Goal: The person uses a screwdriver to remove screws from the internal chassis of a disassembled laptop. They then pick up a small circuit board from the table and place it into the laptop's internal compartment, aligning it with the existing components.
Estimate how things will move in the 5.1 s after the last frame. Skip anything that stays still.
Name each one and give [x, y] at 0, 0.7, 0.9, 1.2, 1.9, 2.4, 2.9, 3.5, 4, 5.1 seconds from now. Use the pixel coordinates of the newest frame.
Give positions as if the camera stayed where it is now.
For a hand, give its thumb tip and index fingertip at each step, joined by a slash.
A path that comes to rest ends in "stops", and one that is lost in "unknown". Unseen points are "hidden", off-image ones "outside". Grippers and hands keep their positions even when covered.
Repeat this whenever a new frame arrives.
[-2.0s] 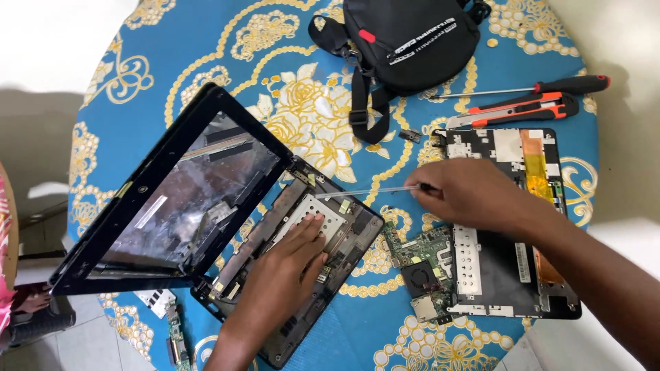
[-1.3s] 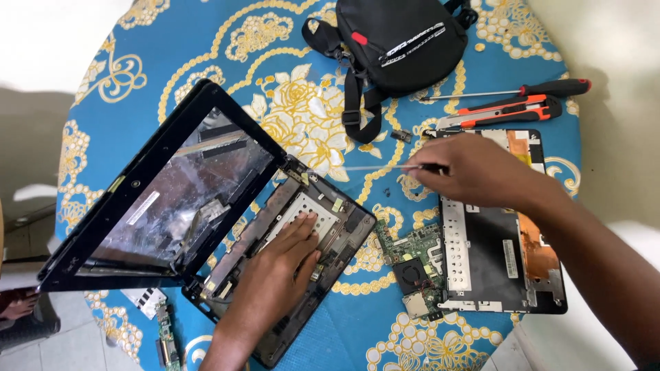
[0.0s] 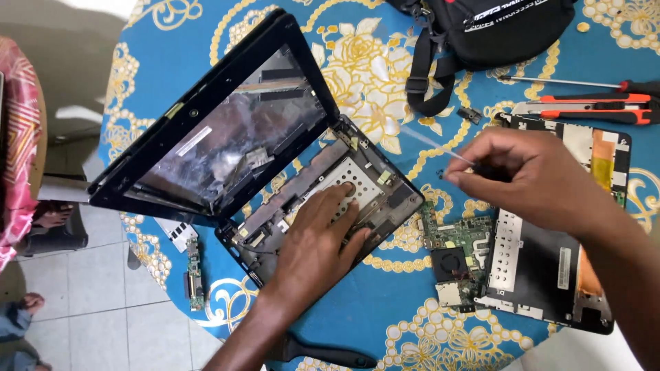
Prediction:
long screwdriver with blue and black handle: [462, 159] [358, 171] [360, 176] [349, 179] [417, 171] [438, 163] [432, 160] [360, 206] [354, 218] [364, 227]
left hand: [368, 229]/[356, 207] [339, 215]/[342, 193] [337, 215]/[341, 194] [335, 208]/[344, 194] [386, 225]/[390, 226] [378, 226]/[381, 223] [377, 228]/[377, 228] [371, 210]/[389, 211] [373, 226]/[379, 229] [369, 234]/[373, 233]
right hand: [453, 181]/[452, 178] [357, 213]/[347, 199] [358, 214]/[346, 197] [355, 213]/[336, 196] [439, 195]/[419, 181] [453, 181]/[443, 177] [454, 180]/[456, 183] [378, 220]/[378, 218] [374, 220]/[370, 218] [381, 236]/[373, 224]

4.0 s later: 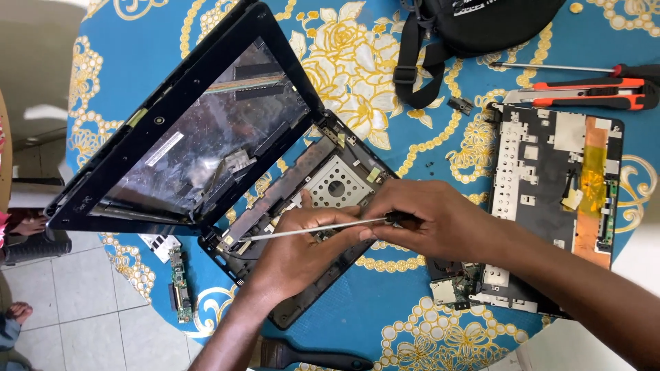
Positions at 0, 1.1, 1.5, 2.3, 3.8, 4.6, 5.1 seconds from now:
long screwdriver with blue and black handle: [345, 225] [357, 233] [444, 135] [413, 163] [421, 244] [400, 180] [392, 175]
left hand: [366, 232]/[373, 234] [363, 239]/[366, 238] [352, 238]/[357, 235] [343, 221]/[349, 220] [300, 209]/[311, 190] [338, 241]/[318, 207] [340, 242]/[317, 209]
right hand: [367, 225]/[362, 224] [375, 242]/[366, 230] [452, 151]/[445, 145] [447, 183]/[417, 154] [437, 269]/[415, 228] [427, 187]/[408, 176] [421, 183]/[406, 172]

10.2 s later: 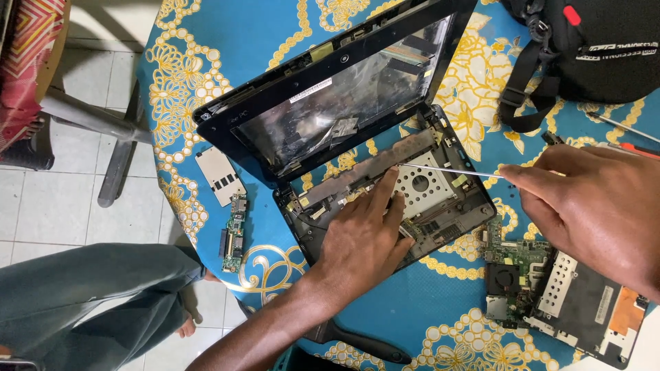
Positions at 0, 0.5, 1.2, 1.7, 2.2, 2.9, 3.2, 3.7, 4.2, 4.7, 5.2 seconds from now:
long screwdriver with blue and black handle: [492, 175] [493, 176] [494, 176] [495, 177] [495, 178] [514, 207] [512, 212] [511, 213] [509, 212] [504, 210] [502, 211]
left hand: [412, 237]/[401, 197] [412, 236]/[400, 196] [411, 236]/[399, 197] [410, 236]/[399, 196] [411, 235]/[400, 196] [401, 195]/[392, 180] [401, 200]/[398, 185] [404, 208]/[405, 184] [396, 210]/[400, 192] stops
right hand: [523, 198]/[505, 168] [525, 194]/[503, 169] [530, 190]/[503, 168] [528, 189]/[505, 169] [530, 194]/[505, 172] [555, 220]/[521, 193] [546, 224]/[522, 210] [542, 230]/[517, 207] [544, 226]/[517, 205] stops

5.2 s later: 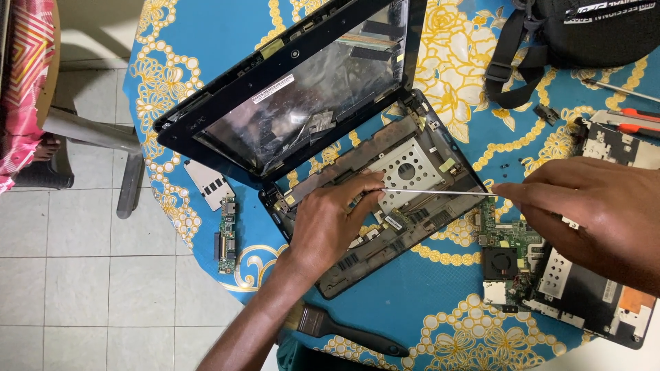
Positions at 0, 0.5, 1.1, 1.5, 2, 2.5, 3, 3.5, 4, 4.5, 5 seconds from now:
long screwdriver with blue and black handle: [487, 194] [486, 194] [485, 190] [511, 150] [484, 146] [479, 142] [460, 83] [420, 120] [420, 116] [434, 103] [415, 102]
left hand: [377, 200]/[380, 181] [377, 202]/[381, 182] [378, 206]/[383, 179] [399, 212]/[388, 181] [411, 214]/[383, 173] [408, 215]/[383, 174] [408, 214]/[383, 171] [389, 204]/[382, 168] [366, 154]/[379, 157] [382, 148]/[405, 114] [401, 165]/[386, 113]
right hand: [526, 205]/[496, 187] [525, 204]/[494, 189] [522, 201]/[492, 185] [543, 155]/[516, 144] [516, 166]/[494, 139] [510, 173]/[490, 135] [470, 105]/[488, 149] [439, 122]/[441, 165] [421, 129]/[422, 156] [482, 103]/[425, 91] [429, 107]/[475, 87]

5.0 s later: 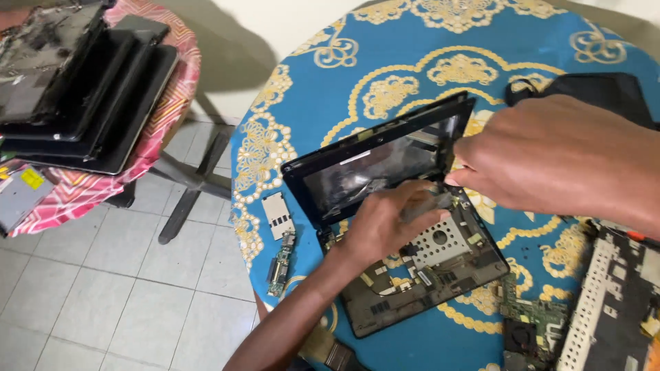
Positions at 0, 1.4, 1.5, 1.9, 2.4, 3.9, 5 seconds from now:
long screwdriver with blue and black handle: [456, 179] [463, 193] [461, 193] [474, 187] [452, 199] hidden [461, 200]
left hand: [441, 221]/[432, 184] [421, 237]/[428, 204] [423, 235]/[428, 203] [424, 235]/[429, 203] [422, 237]/[427, 203] [421, 232]/[428, 200] [436, 225]/[447, 199]
right hand: [466, 183]/[498, 176] [481, 211]/[455, 178] [482, 186]/[465, 179] [525, 176]/[476, 169] [514, 207]/[508, 221] [510, 211]/[497, 221] [502, 212]/[512, 225]

